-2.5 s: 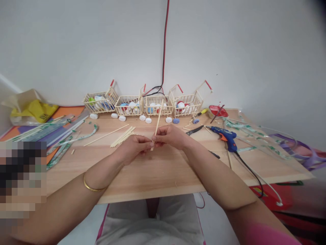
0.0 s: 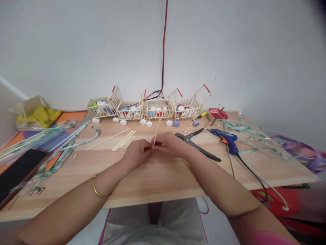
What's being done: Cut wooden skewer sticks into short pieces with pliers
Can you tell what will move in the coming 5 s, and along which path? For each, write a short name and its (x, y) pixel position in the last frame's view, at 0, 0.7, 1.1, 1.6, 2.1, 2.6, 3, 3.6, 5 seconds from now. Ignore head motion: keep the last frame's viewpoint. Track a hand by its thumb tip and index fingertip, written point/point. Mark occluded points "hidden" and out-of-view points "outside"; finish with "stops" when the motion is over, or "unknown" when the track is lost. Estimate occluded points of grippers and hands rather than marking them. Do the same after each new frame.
long wooden skewer: (157, 131) (153, 138) (153, 138) (153, 138) (159, 126) (159, 123) (158, 126) (150, 122) (156, 130)
left hand: (152, 150)/(153, 152) (150, 150)/(150, 154) (149, 151)/(150, 155) (151, 149)/(155, 145) (157, 146)/(155, 146) (156, 144)/(158, 144) (157, 148)/(158, 146) (152, 141)/(154, 142) (150, 148)/(150, 153)
right hand: (154, 148)/(152, 150) (153, 149)/(152, 149) (153, 149)/(150, 149) (153, 147)/(151, 148) (154, 143)/(153, 144) (154, 142)/(156, 143) (152, 142)/(156, 144) (153, 148)/(151, 140) (155, 147)/(153, 148)

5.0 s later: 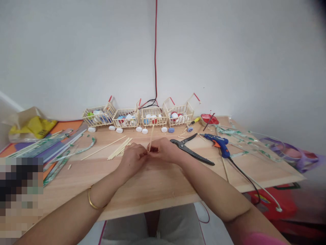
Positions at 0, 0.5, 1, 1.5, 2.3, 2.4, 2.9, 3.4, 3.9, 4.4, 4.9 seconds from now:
black cutting pliers: (185, 148) (185, 148) (185, 148) (174, 144) (184, 150) (184, 145) (157, 140) (151, 146) (150, 144) (159, 141) (157, 144)
long wooden skewer: (151, 137) (155, 131) (142, 128) (143, 127) (144, 125) (142, 129) (139, 128) (142, 130) (135, 128) (139, 129) (151, 135)
left hand: (146, 155)/(146, 160) (150, 150)/(154, 151) (146, 146)/(150, 147) (145, 146)/(146, 147) (143, 147)/(146, 148) (144, 146)/(146, 148) (142, 146)/(145, 148) (145, 147)/(144, 149) (142, 146)/(143, 144) (144, 148)/(147, 149) (151, 157)/(154, 157)
right hand: (151, 154)/(148, 155) (150, 147)/(150, 149) (146, 157)/(147, 142) (167, 160)/(162, 140) (189, 160)/(186, 149) (185, 156)/(180, 148) (147, 158)/(152, 138) (151, 159)/(148, 144) (149, 161)/(154, 138) (161, 152)/(157, 141) (172, 134)/(149, 148)

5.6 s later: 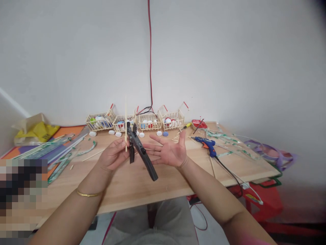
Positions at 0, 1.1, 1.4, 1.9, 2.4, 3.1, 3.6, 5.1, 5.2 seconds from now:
black cutting pliers: (137, 144) (138, 145) (139, 138) (131, 133) (128, 131) (127, 131) (133, 143) (137, 146) (135, 148)
long wooden skewer: (126, 124) (128, 126) (131, 126) (120, 124) (117, 123) (117, 123) (121, 121) (128, 124) (126, 124)
left hand: (128, 143)/(129, 146) (130, 144)/(130, 147) (134, 142)/(135, 142) (125, 137)/(126, 137) (122, 135)/(123, 135) (122, 135)/(122, 135) (123, 142)/(124, 143) (127, 143)/(129, 146) (125, 144)/(127, 148)
right hand: (184, 131)/(150, 136) (183, 130)/(154, 130) (182, 131)/(154, 131) (183, 130)/(153, 131) (179, 130)/(151, 137) (182, 130)/(153, 132) (181, 130)/(155, 133) (180, 130)/(150, 139) (181, 131)/(150, 139)

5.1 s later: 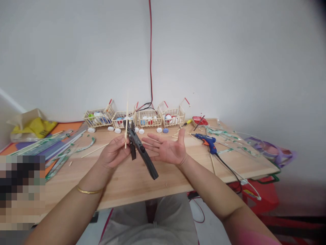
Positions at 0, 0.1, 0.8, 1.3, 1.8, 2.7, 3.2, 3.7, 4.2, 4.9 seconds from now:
black cutting pliers: (137, 143) (134, 145) (135, 153) (141, 138) (150, 141) (152, 137) (153, 138) (150, 138) (154, 135) (145, 144)
long wooden skewer: (127, 120) (125, 120) (127, 127) (132, 123) (135, 128) (139, 130) (140, 130) (137, 133) (133, 121) (143, 128)
left hand: (126, 140)/(129, 143) (125, 140)/(127, 144) (127, 148)/(128, 151) (134, 140)/(135, 142) (139, 141)/(140, 141) (145, 146)/(147, 150) (146, 147)/(148, 148) (143, 145)/(146, 146) (137, 143)/(139, 142) (133, 142)/(138, 139)
right hand: (181, 127)/(150, 135) (181, 127)/(150, 135) (191, 145)/(152, 132) (173, 145)/(141, 145) (149, 160)/(143, 148) (145, 154)/(148, 144) (145, 153)/(149, 145) (144, 157)/(146, 146) (153, 150)/(153, 134) (155, 157)/(148, 140)

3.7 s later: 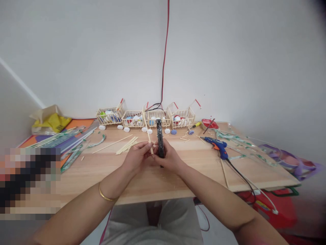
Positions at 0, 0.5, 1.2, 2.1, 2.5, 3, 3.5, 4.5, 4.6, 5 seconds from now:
black cutting pliers: (160, 138) (164, 135) (154, 144) (154, 143) (154, 143) (155, 143) (158, 145) (160, 146) stops
long wooden skewer: (148, 132) (144, 121) (154, 128) (157, 128) (158, 126) (158, 125) (159, 127) (161, 129) (161, 129) hidden
left hand: (154, 145)/(155, 146) (147, 142)/(149, 141) (143, 141)/(148, 139) (143, 140)/(147, 141) (144, 141)/(147, 142) (146, 142)/(147, 144) (150, 145)/(151, 148) (153, 146)/(154, 150) stops
right hand: (153, 157)/(155, 146) (163, 150)/(163, 134) (164, 158)/(157, 140) (165, 153)/(158, 140) (164, 153)/(162, 148) (160, 150)/(164, 150) (165, 153)/(170, 153) (168, 154)/(171, 153) (168, 154)/(172, 153) (168, 155)/(173, 155)

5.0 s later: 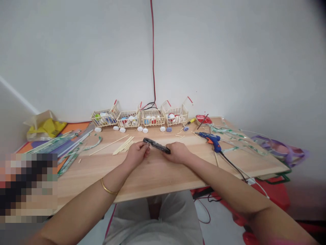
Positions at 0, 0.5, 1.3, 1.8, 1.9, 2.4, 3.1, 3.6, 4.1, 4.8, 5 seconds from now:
black cutting pliers: (157, 146) (166, 138) stops
short wooden stick pieces: (149, 146) (142, 143) (144, 145) (146, 146) (147, 146) (148, 151) (147, 149) (144, 145) (139, 141) (149, 149) (150, 150)
left hand: (151, 144)/(150, 148) (144, 139)/(145, 141) (147, 143)/(148, 141) (148, 144)/(148, 143) (149, 145)/(148, 144) (151, 148)/(151, 149) (151, 146)/(151, 148) (147, 143)/(147, 143) (141, 138)/(140, 139) (151, 147)/(153, 146) (151, 148)/(153, 147)
right hand: (164, 152)/(169, 152) (168, 149)/(173, 138) (143, 151)/(142, 140) (149, 124)/(147, 124) (152, 114)/(153, 117) (152, 116)/(152, 116) (149, 118)/(150, 115) (158, 111)/(156, 112) (152, 144)/(154, 144) (149, 138)/(153, 141) (150, 138)/(153, 142)

